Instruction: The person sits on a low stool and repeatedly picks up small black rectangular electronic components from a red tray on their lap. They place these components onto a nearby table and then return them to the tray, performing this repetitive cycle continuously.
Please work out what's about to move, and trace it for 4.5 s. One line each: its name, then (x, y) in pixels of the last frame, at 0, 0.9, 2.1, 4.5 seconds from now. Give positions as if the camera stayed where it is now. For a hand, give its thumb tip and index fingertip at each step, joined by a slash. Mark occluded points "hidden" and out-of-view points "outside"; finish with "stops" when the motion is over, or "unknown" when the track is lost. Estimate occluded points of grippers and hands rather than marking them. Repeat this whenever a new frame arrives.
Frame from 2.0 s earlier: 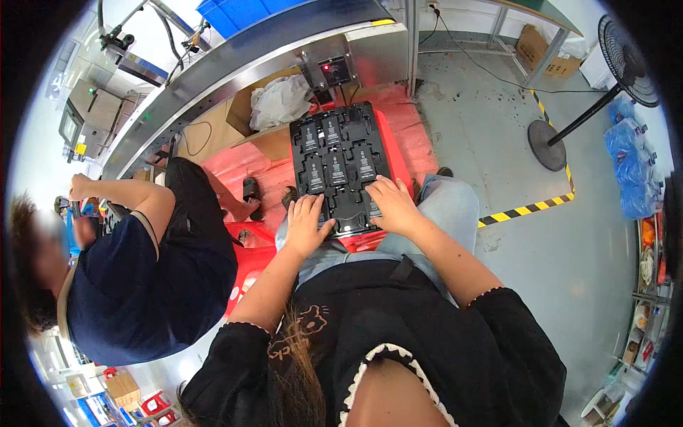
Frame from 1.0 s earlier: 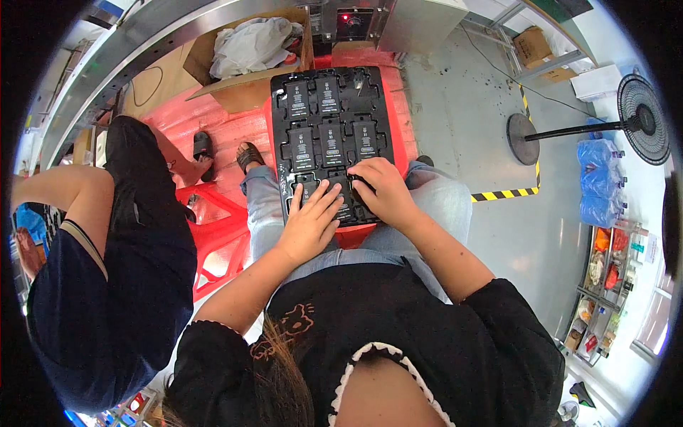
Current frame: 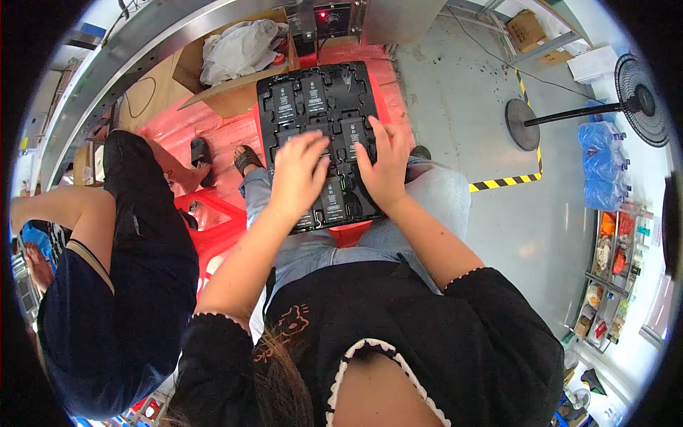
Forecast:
left hand: (325, 163)/(325, 140) (325, 161)/(323, 131) (342, 190)/(334, 157) (336, 170)/(320, 143)
right hand: (358, 148)/(375, 118) (360, 152)/(381, 127) (354, 163)/(358, 137) outside

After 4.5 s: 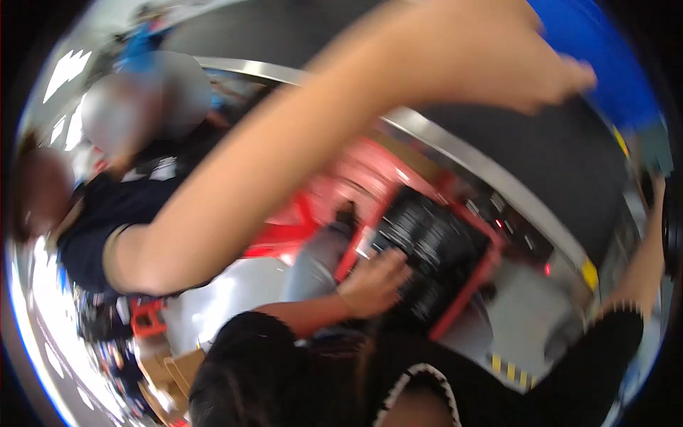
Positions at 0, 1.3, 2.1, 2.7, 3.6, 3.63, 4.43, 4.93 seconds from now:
black phone battery: hidden (650, 271) (462, 246) (459, 254) stops
left hand: (396, 296)/(405, 266) (397, 291)/(405, 261) (364, 293)/(361, 260) (362, 269)/(357, 246) (352, 255)/(352, 241) (352, 256)/(353, 242) (301, 255)/(282, 238) (301, 255)/(282, 242)
right hand: (647, 156)/(655, 168) (656, 283)/(647, 264) (427, 265)/(458, 248) (428, 306)/(457, 296) (424, 295)/(456, 279) (425, 296)/(457, 280) (442, 291)/(478, 283) (445, 277)/(481, 273)

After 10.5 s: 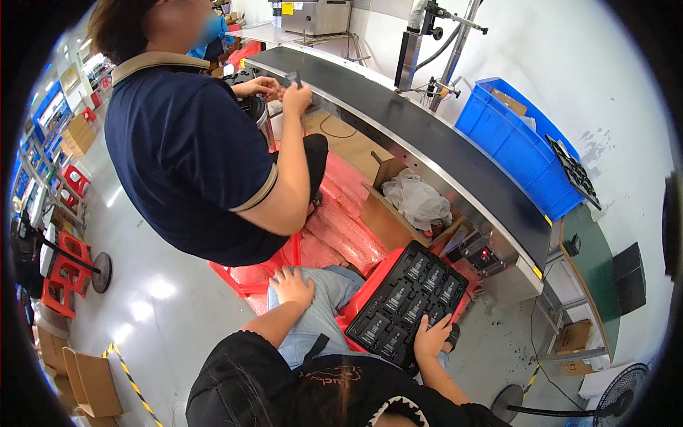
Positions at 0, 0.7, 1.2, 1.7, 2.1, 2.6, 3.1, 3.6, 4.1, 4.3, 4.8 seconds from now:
left hand: (310, 280)/(294, 268) (310, 280)/(293, 266) (309, 281)/(292, 266) (308, 280)/(291, 266) (321, 282)/(309, 262) (373, 317)/(361, 296) (375, 323)/(367, 291) (378, 337)/(387, 304) (369, 358)/(395, 336) (368, 358)/(394, 337) (377, 345)/(393, 321)
right hand: (425, 317)/(452, 315) (425, 317)/(451, 315) (423, 318)/(450, 315) (424, 316)/(450, 315) (422, 316)/(448, 314) (421, 316)/(449, 314) (418, 327)/(447, 323) (418, 325)/(446, 321) (399, 342)/(416, 328) (413, 328)/(427, 316) (410, 328)/(427, 314)

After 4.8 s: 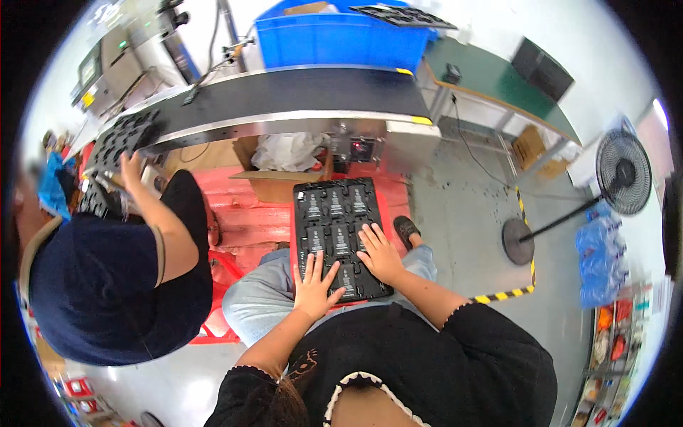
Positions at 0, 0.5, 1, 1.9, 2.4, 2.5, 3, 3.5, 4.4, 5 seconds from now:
black phone battery: (190, 96) (190, 96) (190, 96) (229, 103) (367, 274) (367, 276) (364, 276) hidden hidden hidden
black molded plastic tray: (124, 140) (124, 140) (124, 140) (124, 140) (124, 140) (124, 140) (267, 118) (324, 230) (342, 240) (337, 241)
left hand: (344, 291)/(337, 263) (309, 269)/(292, 246) (251, 273)/(245, 281) (248, 275)/(243, 283) (243, 272)/(234, 278) (238, 274)/(227, 275) (259, 117)/(274, 125) (254, 264)/(263, 258) (298, 261)/(296, 256) (287, 228)/(276, 208)
right hand: (358, 255)/(362, 233) (369, 251)/(370, 234) (272, 93)/(260, 70) (301, 74)/(294, 65) (369, 272)/(361, 264) (369, 271)/(361, 262) (371, 293)/(366, 283) (387, 228)/(361, 241) (374, 236)/(378, 245) (366, 150)/(363, 146)

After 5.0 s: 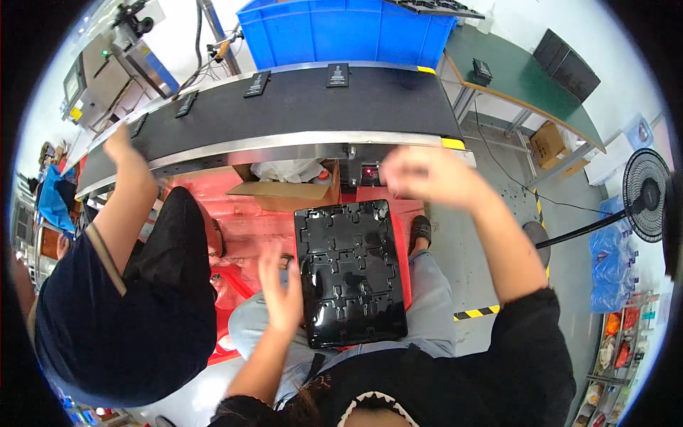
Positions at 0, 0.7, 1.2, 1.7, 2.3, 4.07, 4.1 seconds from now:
black phone battery: (337, 75) (421, 78) (350, 228) stops
black phone battery: (257, 83) (331, 75) (313, 137) (323, 232) hidden (322, 233) (322, 233)
black phone battery: (186, 104) (186, 104) (186, 104) (186, 104) (380, 72) (375, 224) (375, 224)
black phone battery: (138, 125) (138, 125) (138, 125) (138, 125) (138, 125) (323, 272) (322, 271)
left hand: (295, 268)/(281, 246) (331, 85)/(332, 54) (313, 158)/(313, 104) (327, 249)/(327, 217) (351, 225)/(351, 203) (334, 286)/(333, 256) (333, 286)/(333, 256)
right hand: (390, 185)/(386, 177) (417, 62)/(412, 46) (341, 221)/(336, 208) (379, 228)/(374, 219) (386, 75)/(384, 49) (365, 156)/(357, 129) (363, 128)/(355, 99)

